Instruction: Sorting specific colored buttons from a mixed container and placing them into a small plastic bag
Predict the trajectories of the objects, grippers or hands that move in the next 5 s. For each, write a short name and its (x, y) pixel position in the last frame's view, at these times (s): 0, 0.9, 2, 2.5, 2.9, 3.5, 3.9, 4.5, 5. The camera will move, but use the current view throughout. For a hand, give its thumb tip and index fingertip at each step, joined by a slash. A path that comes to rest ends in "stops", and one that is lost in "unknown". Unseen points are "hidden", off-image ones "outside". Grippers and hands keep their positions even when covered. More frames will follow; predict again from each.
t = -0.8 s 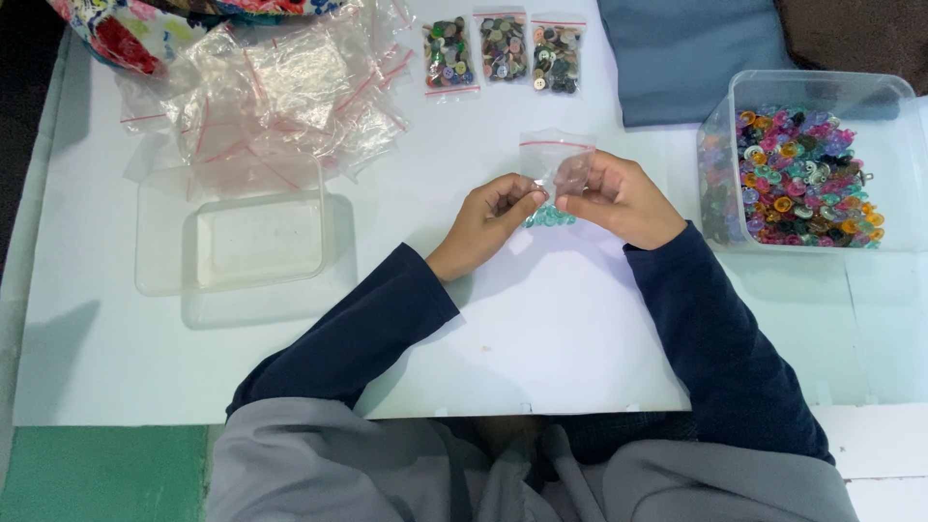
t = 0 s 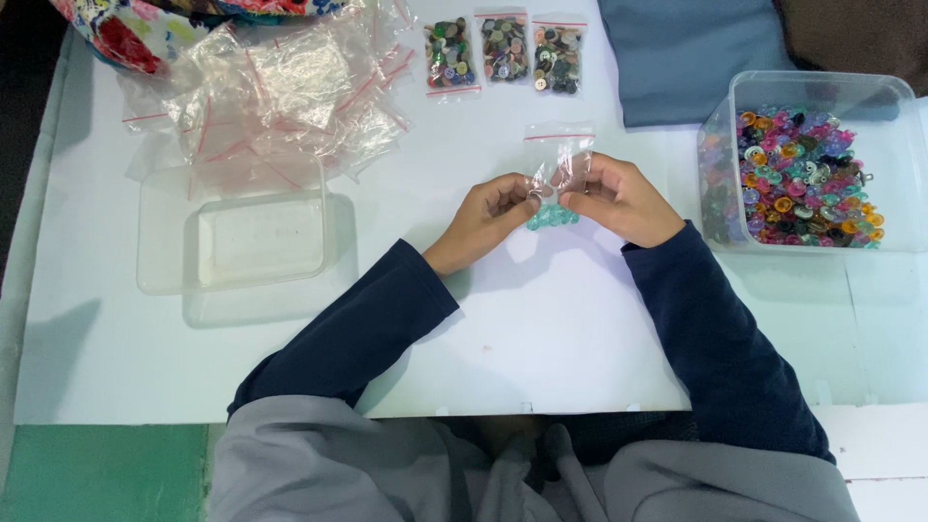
small zip bag of teal buttons: (555, 180) (552, 187) (540, 222) (535, 210) (538, 220) (539, 217) (533, 216) (481, 244) (299, 209)
left hand: (538, 203)/(544, 200) (534, 212)/(542, 195) (521, 175)/(532, 207) (514, 171)/(534, 201) (520, 181)/(536, 204) (514, 173)/(530, 203) (510, 169)/(525, 206) (436, 281)/(430, 245) (239, 308)/(235, 288)
right hand: (561, 198)/(558, 187) (554, 206)/(548, 192) (562, 177)/(555, 202) (565, 170)/(554, 206) (558, 175)/(555, 205) (556, 175)/(551, 209) (557, 178)/(540, 189) (506, 224)/(495, 217) (325, 172)/(317, 167)

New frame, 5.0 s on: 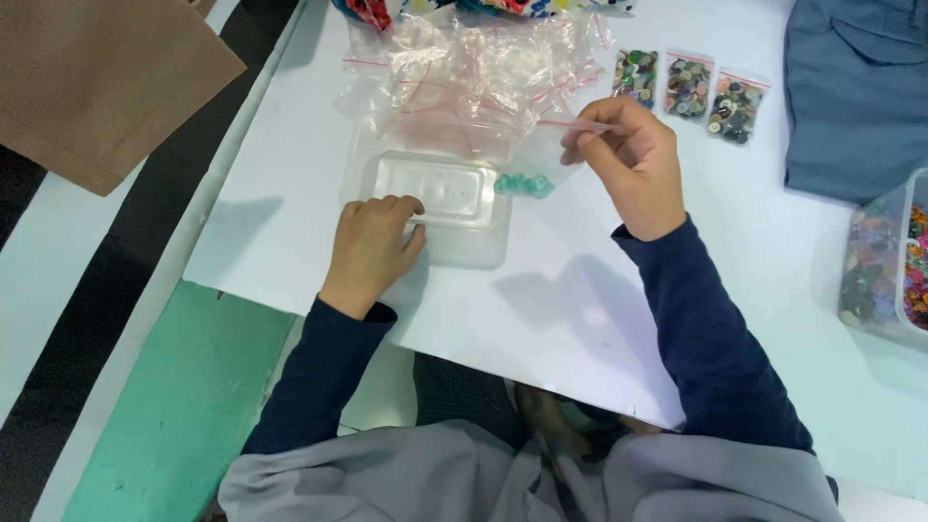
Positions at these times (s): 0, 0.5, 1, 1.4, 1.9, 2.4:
small zip bag of teal buttons: (542, 158) (485, 211) (477, 200) (484, 196) (481, 190) (479, 184)
shallow clear plastic container: (426, 174) (417, 210) (411, 216) stops
left hand: (415, 232)/(417, 215) (467, 259)/(459, 244) (458, 242)/(441, 196) (465, 231)/(452, 182) (471, 233)/(451, 175) (465, 235)/(457, 176)
right hand: (579, 135)/(576, 128) (502, 181)/(490, 180) (507, 180)/(488, 171) (505, 197)/(495, 156) (489, 215)/(486, 159) (487, 224)/(484, 160)

